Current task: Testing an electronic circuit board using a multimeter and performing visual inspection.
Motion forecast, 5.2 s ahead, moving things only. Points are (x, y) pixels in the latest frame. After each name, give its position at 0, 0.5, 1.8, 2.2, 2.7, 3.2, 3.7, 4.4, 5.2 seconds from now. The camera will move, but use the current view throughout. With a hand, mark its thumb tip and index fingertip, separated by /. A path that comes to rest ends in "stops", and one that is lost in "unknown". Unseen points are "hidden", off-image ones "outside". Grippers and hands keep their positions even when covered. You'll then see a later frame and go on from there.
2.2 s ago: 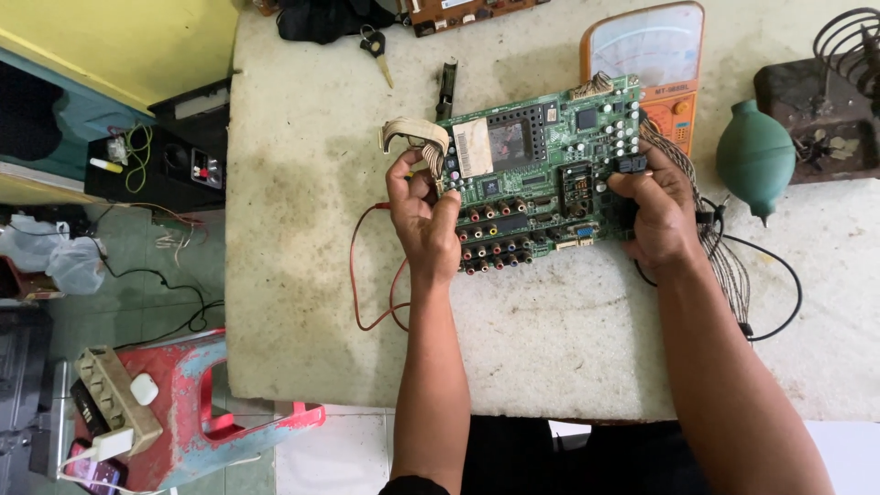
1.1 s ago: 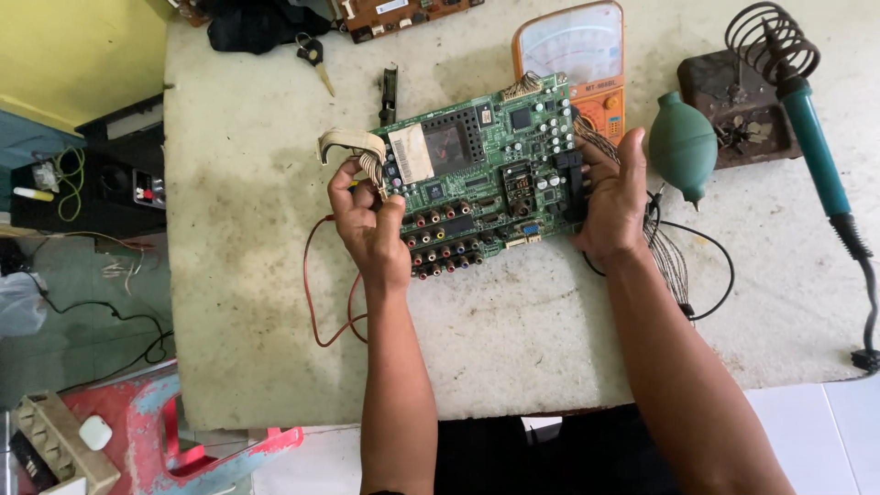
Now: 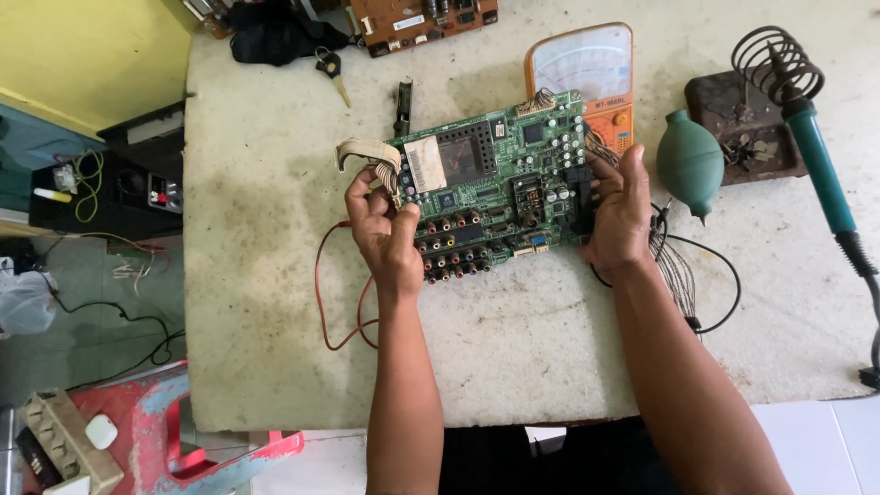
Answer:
green circuit board with attached cables: (490, 188) (487, 183) (475, 323) (477, 308) (488, 302) (480, 310) stops
red multimeter probe: hidden hidden (358, 271) (358, 271) (358, 271) (358, 271) (358, 271) (302, 330) outside
left hand: (412, 207)/(379, 170) (405, 177)/(374, 140) (472, 239)/(502, 201) (475, 208)/(493, 125) (491, 219)/(491, 166) (385, 291)/(371, 259) (355, 244)/(346, 208) (263, 299)/(280, 279) outside
right hand: (647, 144)/(581, 146) (593, 171)/(566, 156) (546, 384)/(537, 360) (546, 338)/(566, 293) (623, 315)/(646, 274) (679, 344)/(700, 302) (709, 373)/(717, 342) (763, 390)/(774, 378) outside/(555, 447)

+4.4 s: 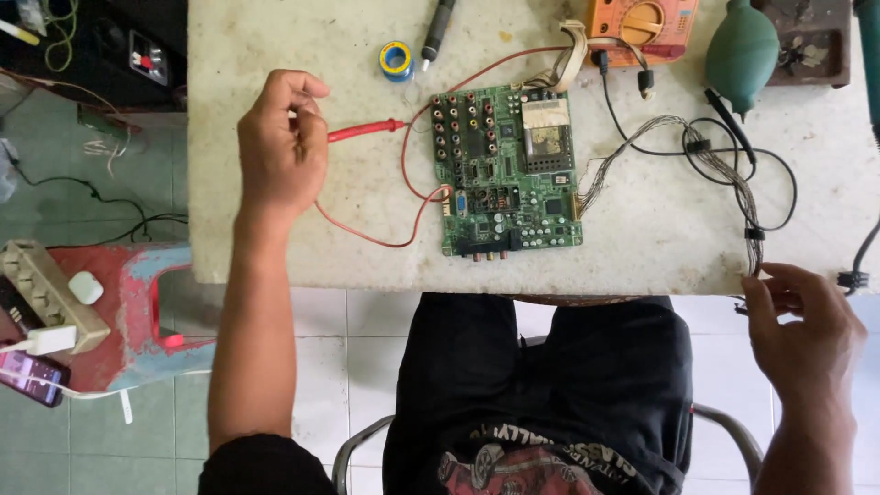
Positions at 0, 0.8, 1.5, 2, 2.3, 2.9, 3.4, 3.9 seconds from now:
red multimeter probe: (351, 132) (594, 343) (359, 205) (235, 122) (369, 159) (362, 104) (382, 101) (375, 105)
left hand: (299, 114)/(320, 94) (538, 345)/(568, 325) (356, 213)/(345, 199) (277, 125)/(253, 107) (389, 161)/(374, 141) (381, 101)/(354, 85) (382, 97)/(356, 92) (383, 103)/(356, 95)
right hand: (751, 280)/(764, 271) (565, 336)/(583, 274) (651, 343)/(656, 302) (703, 341)/(718, 314) (697, 351)/(712, 322) (710, 352)/(727, 324) (787, 332)/(790, 328) (781, 187)/(778, 179)

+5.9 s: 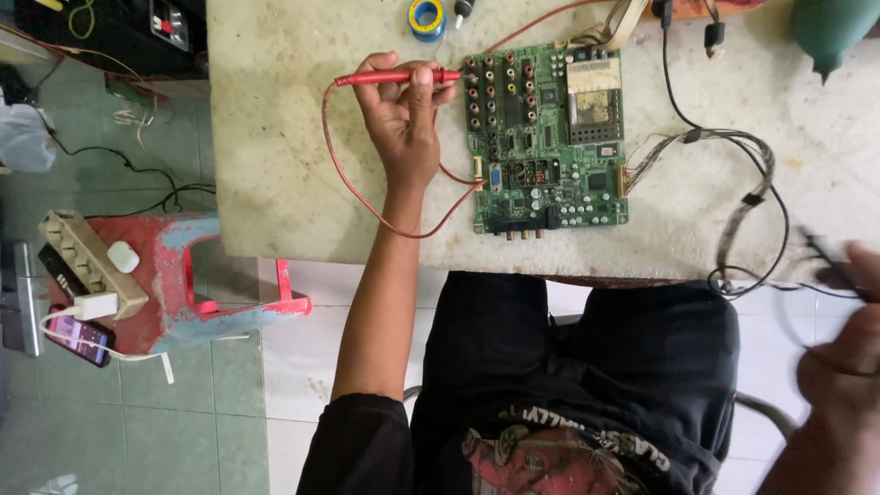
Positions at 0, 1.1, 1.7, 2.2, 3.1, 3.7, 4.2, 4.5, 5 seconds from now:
red multimeter probe: (399, 77) (404, 75) (405, 76) (405, 76) (420, 88) (433, 99) (432, 95) (432, 96) (409, 97)
black multimeter probe: (839, 269) (598, 273) (595, 268) (592, 265) stops
left hand: (423, 76)/(400, 62) (425, 75)/(402, 60) (426, 75)/(404, 61) (427, 75)/(404, 61) (441, 86)/(425, 81) (455, 96)/(440, 89) (454, 95)/(438, 87) (452, 94)/(437, 87) (426, 92)/(412, 87)
right hand: (859, 303)/(816, 252) (584, 259)/(586, 253) (581, 256)/(577, 256) (567, 256)/(572, 250) (580, 250)/(574, 248) (562, 253)/(565, 246) (565, 249)/(567, 248) (563, 254)/(565, 248) (560, 256)/(567, 249)

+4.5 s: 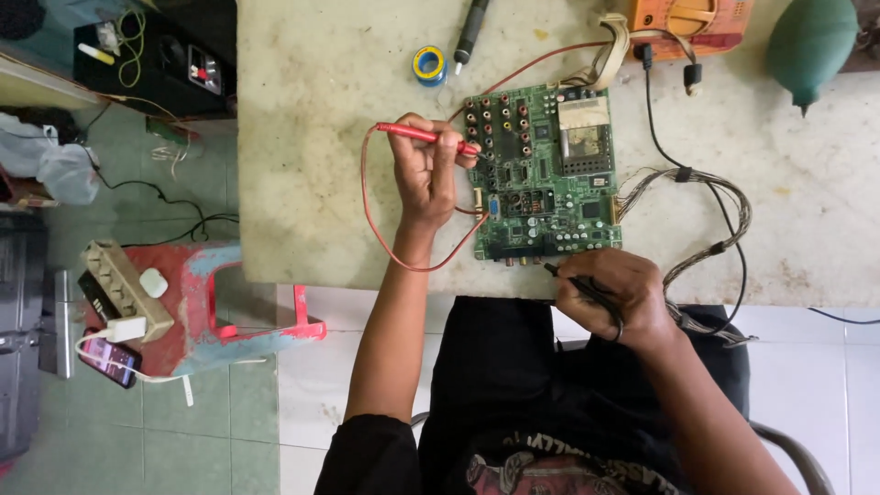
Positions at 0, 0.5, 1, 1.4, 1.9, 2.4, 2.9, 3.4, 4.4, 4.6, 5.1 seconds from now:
red multimeter probe: (429, 138) (409, 138) (410, 138) (404, 140) (390, 119) (400, 105) (399, 106) (428, 84) (440, 73) (442, 73) (414, 91)
left hand: (448, 136)/(434, 130) (425, 134)/(412, 130) (423, 133)/(411, 129) (419, 133)/(406, 128) (403, 109)/(385, 109) (412, 99)/(401, 101) (412, 99)/(399, 101) (441, 81)/(428, 76) (457, 69)/(446, 67) (461, 70)/(449, 67) (432, 84)/(419, 81)

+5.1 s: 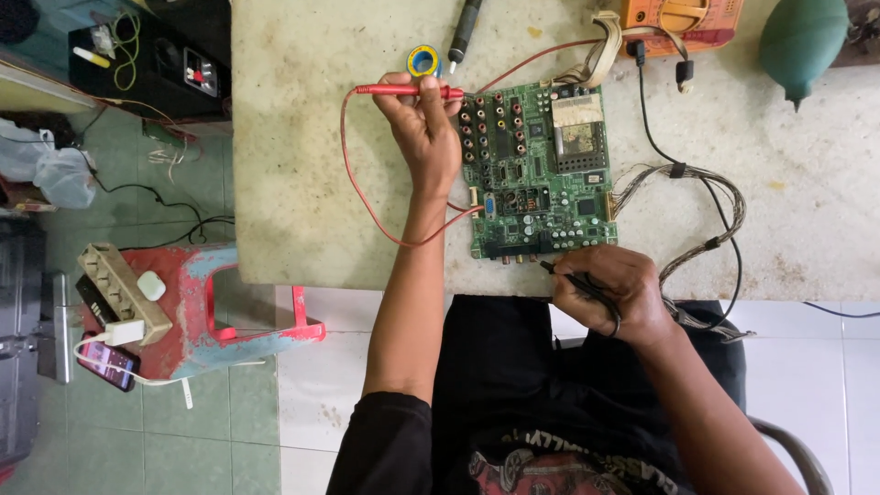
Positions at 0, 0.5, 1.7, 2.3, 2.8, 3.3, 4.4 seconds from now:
red multimeter probe: (410, 91) (413, 91) (404, 102) (409, 100) (409, 98) (415, 114) (379, 127)
black multimeter probe: (580, 285) (580, 285) (580, 285) (580, 285) (580, 285) (582, 285) (684, 236)
left hand: (427, 84)/(414, 81) (427, 83)/(415, 80) (418, 91)/(406, 90) (423, 91)/(413, 89) (423, 91)/(413, 89) (427, 106)/(410, 103) (386, 114)/(369, 116)
right hand: (563, 278)/(559, 271) (562, 277)/(559, 270) (561, 279)/(559, 271) (565, 278)/(559, 271) (563, 278)/(560, 272) (551, 279)/(554, 273) (650, 204)/(654, 187)

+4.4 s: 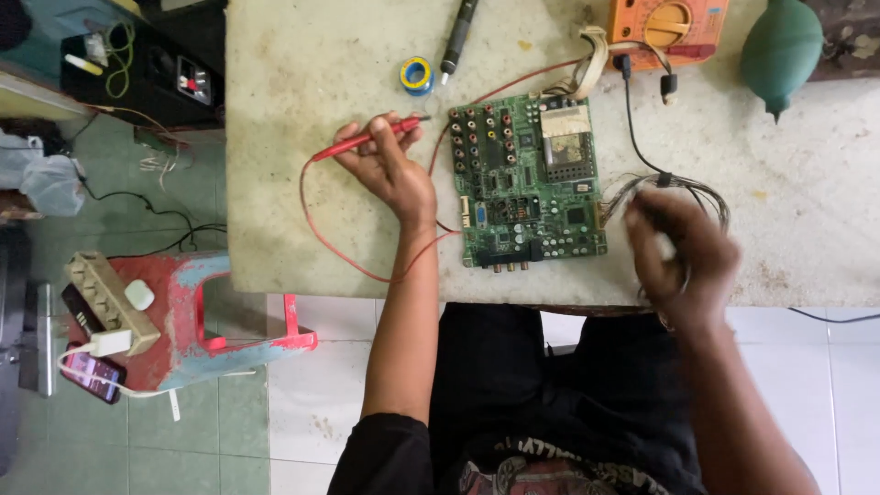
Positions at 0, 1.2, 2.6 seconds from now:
red multimeter probe: (369, 138) (369, 90) (538, 337)
black multimeter probe: (668, 245) (715, 114) (572, 260)
left hand: (376, 125)/(359, 127) (388, 83)/(382, 75) (530, 324)/(542, 307)
right hand: (635, 214)/(639, 197) (687, 108)/(688, 106) (554, 234)/(543, 211)

